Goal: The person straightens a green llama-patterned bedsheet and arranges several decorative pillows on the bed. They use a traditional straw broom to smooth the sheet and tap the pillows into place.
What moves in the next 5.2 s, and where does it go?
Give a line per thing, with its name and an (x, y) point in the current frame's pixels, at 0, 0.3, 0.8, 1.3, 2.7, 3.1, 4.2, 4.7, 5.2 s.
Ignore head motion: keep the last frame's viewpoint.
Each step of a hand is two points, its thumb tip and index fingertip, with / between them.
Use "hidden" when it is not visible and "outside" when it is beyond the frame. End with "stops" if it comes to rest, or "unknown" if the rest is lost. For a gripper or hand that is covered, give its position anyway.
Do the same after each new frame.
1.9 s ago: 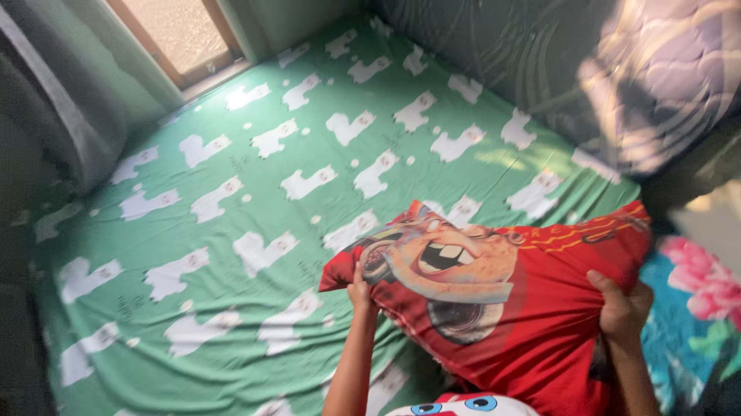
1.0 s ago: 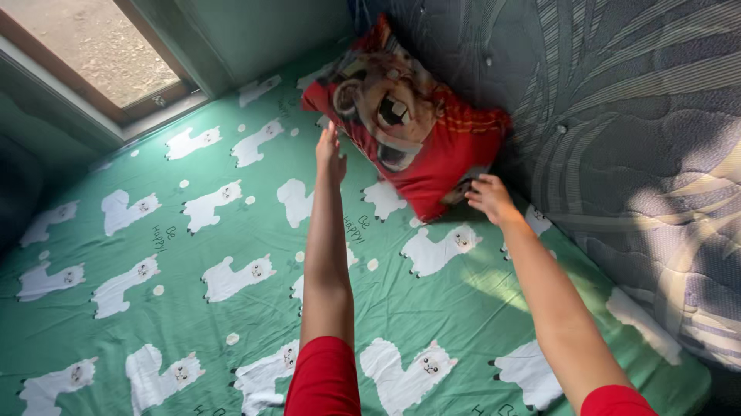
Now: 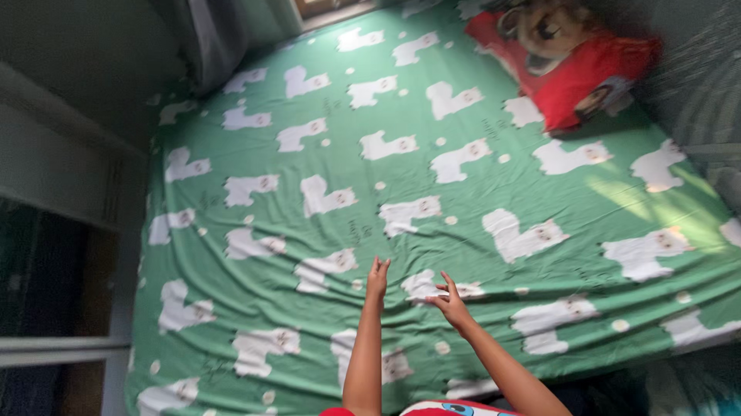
green llama-patterned bedsheet: (394, 208) (361, 227) (299, 254) (289, 275) (356, 256) (383, 224) (497, 191) outside outside
left hand: (388, 256)/(375, 253) (253, 345)/(236, 352) outside outside (332, 344)/(316, 331) (435, 358)/(427, 329) (582, 312)/(578, 286) (587, 312)/(585, 290) (600, 375)/(611, 354)
right hand: (425, 297)/(441, 268) (334, 382)/(335, 346) outside/(325, 413) outside (514, 373)/(525, 394) (556, 386)/(555, 393) outside/(738, 344) (706, 395)/(713, 403) outside

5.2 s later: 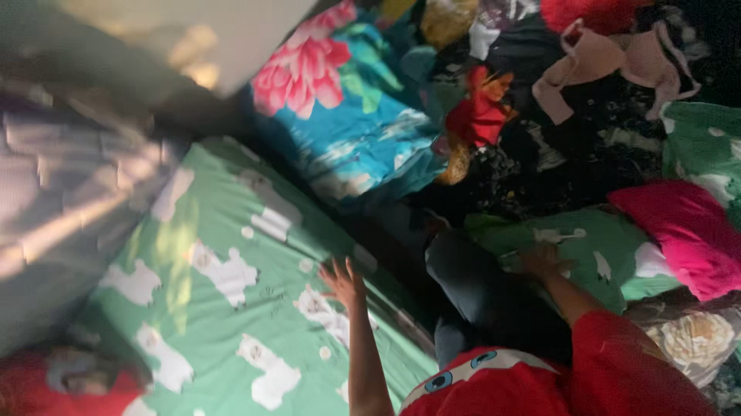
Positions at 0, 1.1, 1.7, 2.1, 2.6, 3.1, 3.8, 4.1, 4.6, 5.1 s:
brown floral pillow: (689, 341) (689, 341) (689, 341) (689, 341) (662, 355) (704, 185) (564, 158) (567, 159) (566, 146) (511, 104)
left hand: (352, 260)/(331, 254) (410, 181)/(396, 180) (514, 162)/(500, 146) (576, 193)/(570, 178) (576, 215)/(570, 205) (589, 150)/(585, 159) (505, 142)/(509, 155) (496, 143)/(500, 154) (534, 145)/(525, 151) (489, 99)/(489, 104)
right hand: (502, 252)/(510, 244) (519, 191)/(531, 170) (617, 260)/(648, 288) (586, 320)/(613, 365) (618, 376)/(623, 381) (573, 251)/(572, 255) (561, 246)/(592, 271) (571, 241)/(568, 257) (564, 236)/(560, 238) (501, 211)/(498, 210)

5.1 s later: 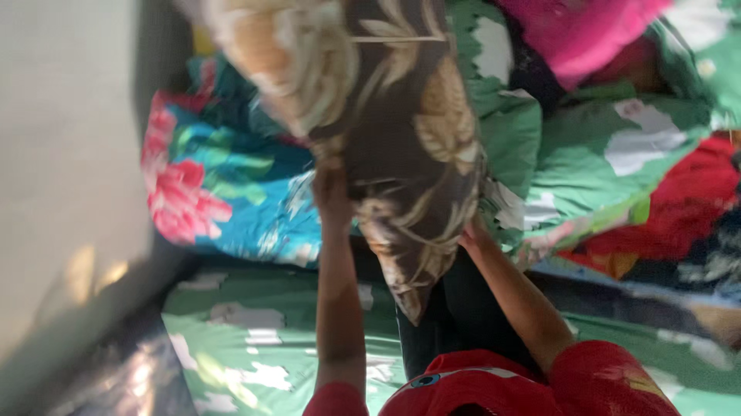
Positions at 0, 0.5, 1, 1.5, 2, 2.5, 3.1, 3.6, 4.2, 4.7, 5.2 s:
brown floral pillow: (376, 116) (480, 73) (492, 47) (528, 56) (512, 82) (503, 48) stops
green floral pillow: (585, 229) (585, 229) (569, 223) (558, 225) (553, 228) (579, 292) (283, 267) (257, 387) (272, 361) stops
green floral pillow: (688, 225) (688, 225) (659, 224) (652, 232) (637, 244) outside outside outside outside stops
left hand: (339, 162)/(345, 161) (396, 60)/(385, 62) (450, 101)/(423, 62) (510, 146)/(491, 101) (485, 151)/(480, 117) (395, 209)/(387, 192) (263, 316)/(262, 281) outside (340, 243)/(303, 241) (693, 114)/(692, 60) (666, 107)/(650, 61)
right hand: (445, 200)/(445, 192) (510, 208)/(506, 201) (531, 235)/(529, 240) (529, 236)/(536, 242) (523, 243)/(530, 247) (584, 338)/(615, 328) outside/(344, 396) (311, 363)/(300, 347) (534, 178)/(540, 158) (727, 123)/outside (706, 99)/(740, 85)

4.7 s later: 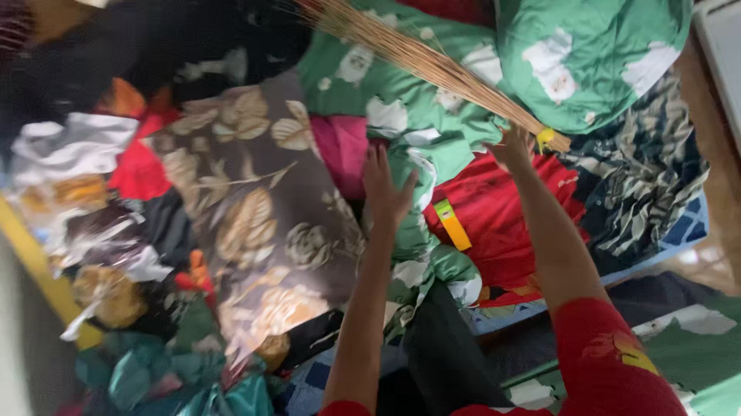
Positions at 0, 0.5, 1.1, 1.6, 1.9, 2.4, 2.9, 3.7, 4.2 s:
straw broom: (428, 67) (396, 83) outside outside outside outside outside outside outside
left hand: (414, 172)/(378, 147) (413, 169)/(379, 150) outside/(191, 410) outside outside outside outside outside outside
right hand: (475, 141)/(502, 111) (456, 133)/(466, 112) outside/(292, 340) outside outside outside outside outside outside

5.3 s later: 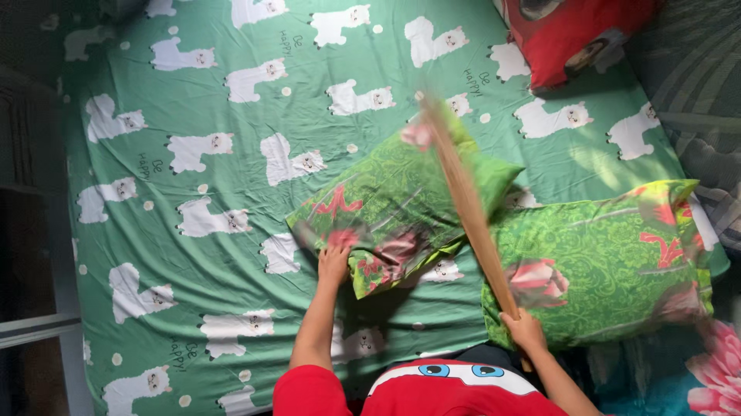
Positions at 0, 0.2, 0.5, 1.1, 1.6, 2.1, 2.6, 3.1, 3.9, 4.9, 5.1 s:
green floral pillow: (399, 202) (411, 174) (481, 86) (394, 181) (394, 181) (394, 192) (389, 188) (333, 70) (382, 209) (522, 232) (634, 225)
straw broom: (472, 220) (538, 163) (682, 184) (614, 242) (416, 182) (413, 208) (454, 196) (548, 140) (519, 151) (521, 99) (521, 99)
left hand: (351, 254)/(354, 239) (374, 202)/(375, 188) (413, 47)/(433, 33) (326, 267)/(334, 266) (332, 261)/(337, 262) (358, 245)/(351, 262) (363, 232)/(365, 244) (377, 98)/(372, 94) (359, 266)/(335, 252) (438, 246)/(426, 224) (535, 241)/(517, 217)
right hand: (500, 295)/(514, 291) (529, 278)/(534, 282) (604, 250)/(605, 248) (577, 280)/(547, 256) (485, 272)/(486, 281) (484, 282)/(487, 286) (486, 277)/(493, 289) (540, 256)/(539, 265) (501, 253)/(520, 249) (593, 201)/(589, 180) (725, 205)/(716, 177)

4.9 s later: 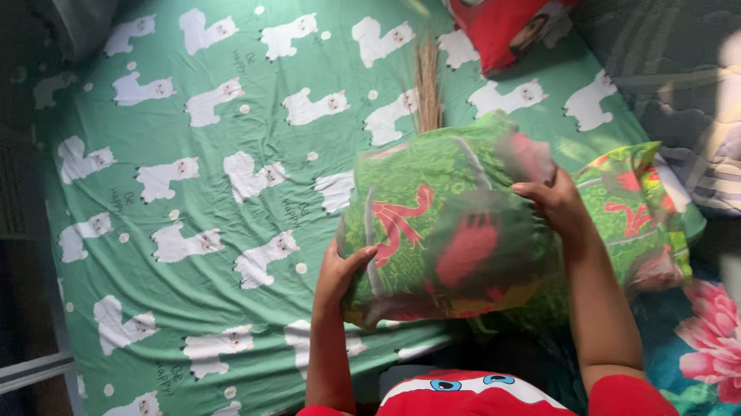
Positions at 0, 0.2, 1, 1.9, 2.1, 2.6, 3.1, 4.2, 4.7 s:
green floral pillow: (452, 225) (550, 205) outside outside stops
green floral pillow: (619, 225) (619, 225) (619, 225) (619, 225) (627, 148) (658, 242) (452, 202) (320, 209) (328, 203)
straw broom: (427, 92) (427, 92) (427, 92) (427, 92) (427, 92) (427, 92) (427, 92) (429, 136) (481, 150)
left hand: (371, 249)/(364, 229) (460, 233)/(447, 211) outside (490, 119)/(491, 114) (509, 197)/(486, 183) (538, 257)/(518, 246) (324, 231)/(305, 216) (310, 277)/(312, 285) (291, 304)/(277, 294)
right hand: (519, 185)/(518, 164) (638, 174)/(631, 146) outside (592, 38)/(597, 24) (590, 165)/(624, 146) (659, 216)/(661, 221) (482, 135)/(490, 123) (428, 270)/(434, 264) (436, 259)/(440, 256)

